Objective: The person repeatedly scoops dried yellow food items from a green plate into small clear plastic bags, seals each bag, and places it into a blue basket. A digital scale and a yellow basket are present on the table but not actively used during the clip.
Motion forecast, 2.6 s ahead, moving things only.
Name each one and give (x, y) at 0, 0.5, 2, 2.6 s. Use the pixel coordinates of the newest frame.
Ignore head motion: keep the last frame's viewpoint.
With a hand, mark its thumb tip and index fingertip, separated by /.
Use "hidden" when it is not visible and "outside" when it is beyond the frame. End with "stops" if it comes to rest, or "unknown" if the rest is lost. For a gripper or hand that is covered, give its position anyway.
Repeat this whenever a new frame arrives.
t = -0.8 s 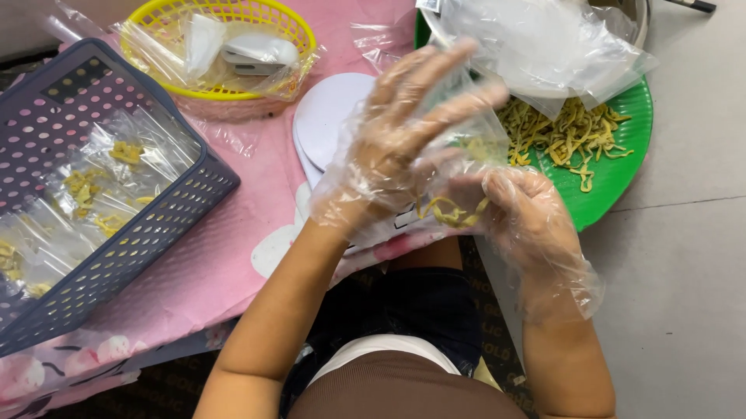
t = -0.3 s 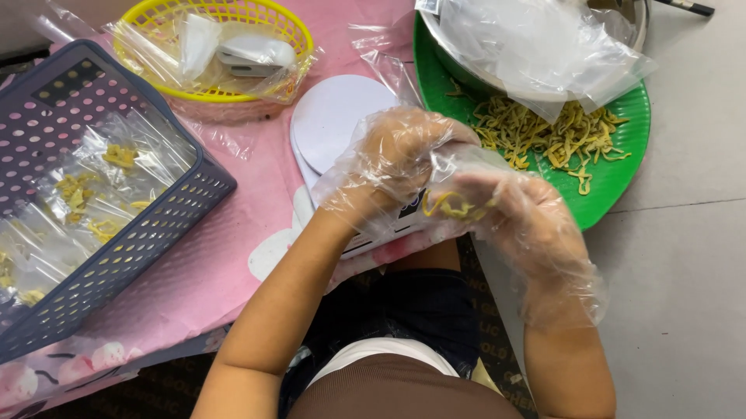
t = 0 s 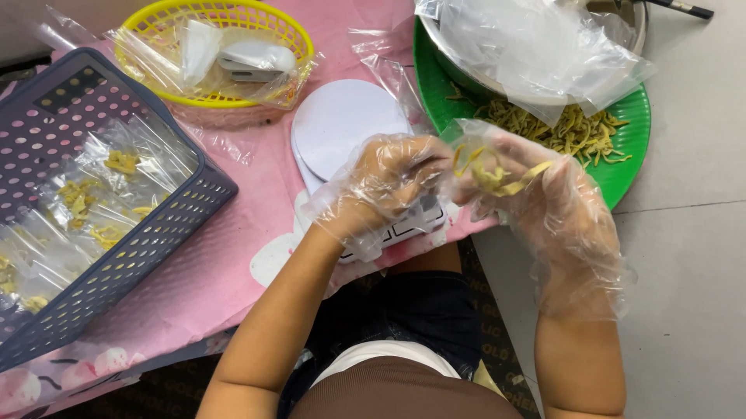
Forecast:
small clear plastic bag: (429, 200) (434, 211) (453, 197) (457, 193)
bunch of dried yellow strips: (495, 176) (477, 145) (495, 111) (505, 96)
left hand: (439, 162)/(448, 166) (442, 185)/(447, 181) (434, 208)/(438, 205) (436, 229)/(436, 222)
right hand: (559, 171)/(475, 143) (522, 140)/(482, 119) (539, 119)/(521, 92) (549, 101)/(529, 77)

